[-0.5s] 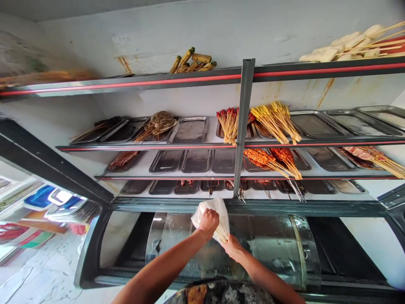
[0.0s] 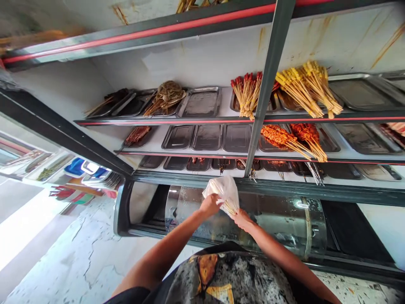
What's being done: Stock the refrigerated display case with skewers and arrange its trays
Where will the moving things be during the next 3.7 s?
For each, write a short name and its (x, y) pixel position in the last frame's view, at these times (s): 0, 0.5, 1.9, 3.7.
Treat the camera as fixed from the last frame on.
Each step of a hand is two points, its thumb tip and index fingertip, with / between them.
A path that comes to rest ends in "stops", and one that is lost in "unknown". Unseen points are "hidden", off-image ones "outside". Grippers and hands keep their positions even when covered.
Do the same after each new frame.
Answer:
translucent white plastic bag: (222, 193) (219, 193) (216, 190) (212, 191)
left hand: (220, 200)/(220, 196) (203, 206)/(208, 207) (214, 197)/(225, 200) (215, 201)/(225, 198)
right hand: (230, 216)/(229, 217) (229, 213)/(233, 214) (226, 204)/(225, 218) (222, 207)/(226, 210)

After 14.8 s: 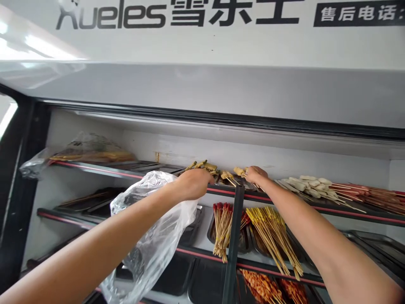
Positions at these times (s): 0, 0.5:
translucent white plastic bag: (149, 234) (95, 264)
left hand: (202, 184)/(214, 184) (154, 233)/(169, 233)
right hand: (250, 182)/(249, 179) (268, 184)/(272, 184)

